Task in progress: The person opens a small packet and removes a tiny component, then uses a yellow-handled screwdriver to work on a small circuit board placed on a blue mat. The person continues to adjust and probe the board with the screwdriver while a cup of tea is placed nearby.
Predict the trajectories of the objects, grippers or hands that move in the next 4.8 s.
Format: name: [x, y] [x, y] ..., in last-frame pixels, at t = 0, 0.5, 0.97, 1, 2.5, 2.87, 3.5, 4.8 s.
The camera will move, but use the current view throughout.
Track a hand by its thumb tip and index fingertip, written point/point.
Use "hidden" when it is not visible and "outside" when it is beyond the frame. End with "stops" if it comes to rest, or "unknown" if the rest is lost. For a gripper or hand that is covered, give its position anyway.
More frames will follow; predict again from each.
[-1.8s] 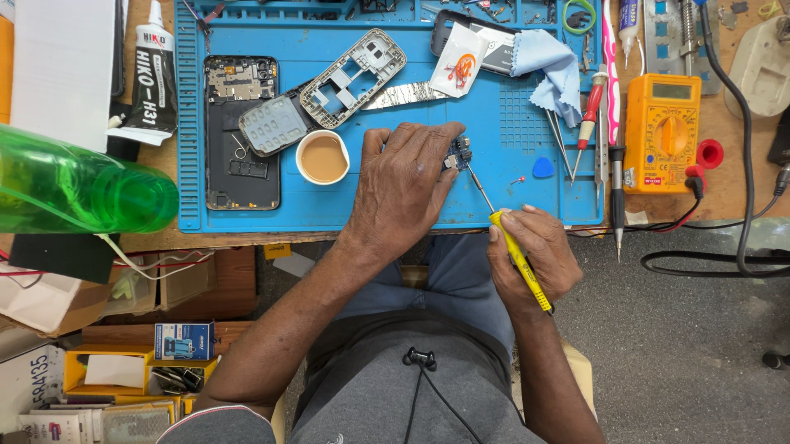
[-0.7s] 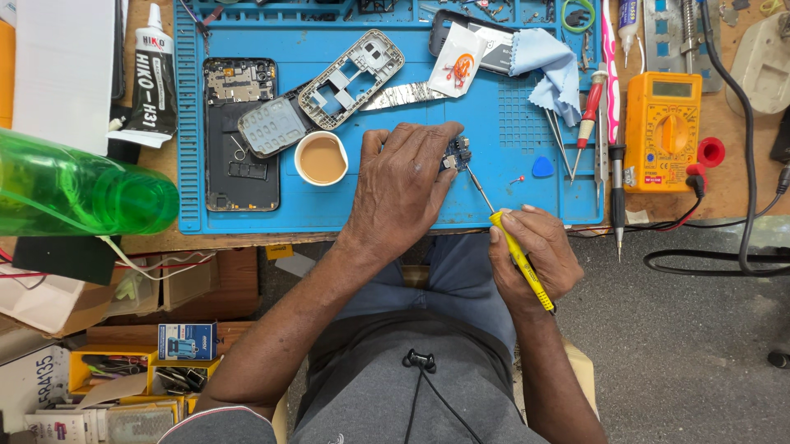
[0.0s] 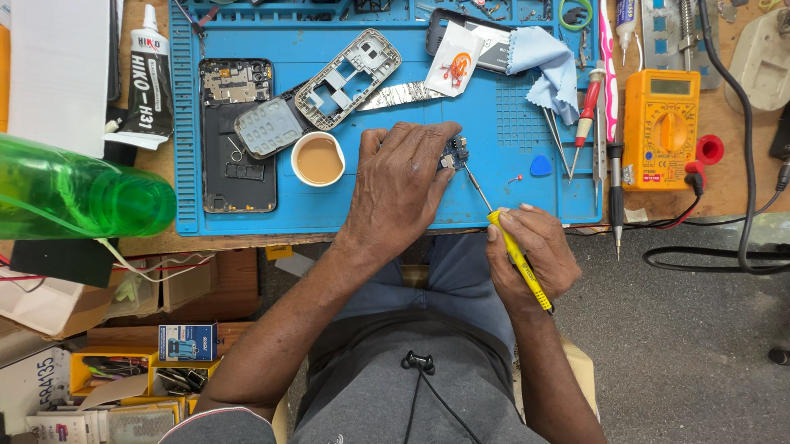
yellow-handled screwdriver-like tool: [512, 249] [513, 248] [513, 247] [513, 247] [508, 249] [507, 250] [504, 251] [537, 269]
right hand: [491, 223]/[503, 215] [492, 223]/[504, 216] [491, 224]/[504, 215] [491, 224]/[504, 215] [488, 224]/[497, 217] [486, 224]/[496, 219] [484, 224]/[492, 221] [520, 258]/[537, 252]

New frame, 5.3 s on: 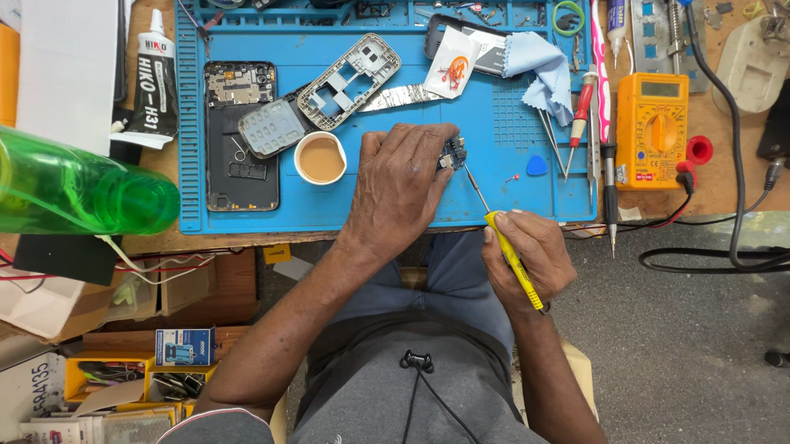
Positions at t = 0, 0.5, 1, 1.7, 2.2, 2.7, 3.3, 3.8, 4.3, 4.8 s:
yellow-handled screwdriver-like tool: [506, 249] [504, 248] [504, 249] [501, 251] [504, 248] [504, 249] [503, 249] [506, 249] [591, 310] [538, 295]
right hand: [491, 227]/[500, 218] [487, 226]/[496, 217] [486, 226]/[496, 217] [482, 227]/[488, 219] [487, 225]/[495, 216] [485, 226]/[494, 218] [485, 226]/[493, 217] [488, 227]/[498, 218] [567, 302]/[578, 300] [511, 296]/[529, 266]

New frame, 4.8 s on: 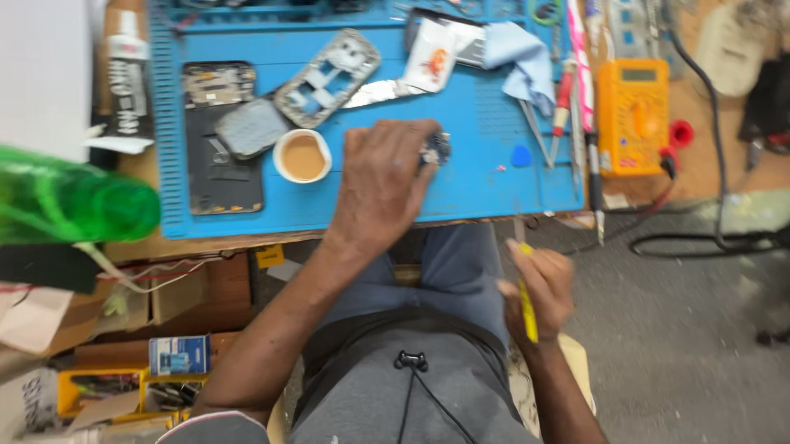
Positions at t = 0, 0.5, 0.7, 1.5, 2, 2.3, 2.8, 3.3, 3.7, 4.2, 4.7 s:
yellow-handled screwdriver-like tool: [525, 281] [506, 236] [500, 236] [498, 236] [495, 237] [500, 236] [497, 235] [487, 238] [485, 240] [496, 236] [494, 236]
right hand: [498, 285]/[514, 253] [484, 215]/[495, 205] [480, 215]/[491, 204] [476, 215]/[486, 204] [474, 215]/[482, 204] [477, 215]/[487, 204] [476, 213]/[485, 204] [467, 219]/[472, 208] [466, 220]/[468, 210] [475, 215]/[483, 206] [473, 216]/[481, 205]

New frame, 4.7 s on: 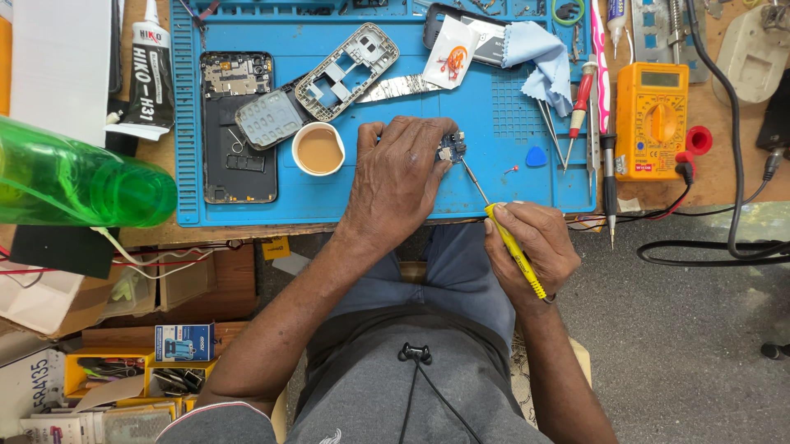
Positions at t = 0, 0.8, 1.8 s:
yellow-handled screwdriver-like tool: [509, 241] [511, 241] [558, 245]
left hand: [447, 166]/[452, 130] [448, 165]/[452, 129] [445, 160]/[458, 114]
right hand: [488, 219]/[498, 208] [489, 217]/[501, 208] [545, 225]/[555, 217]

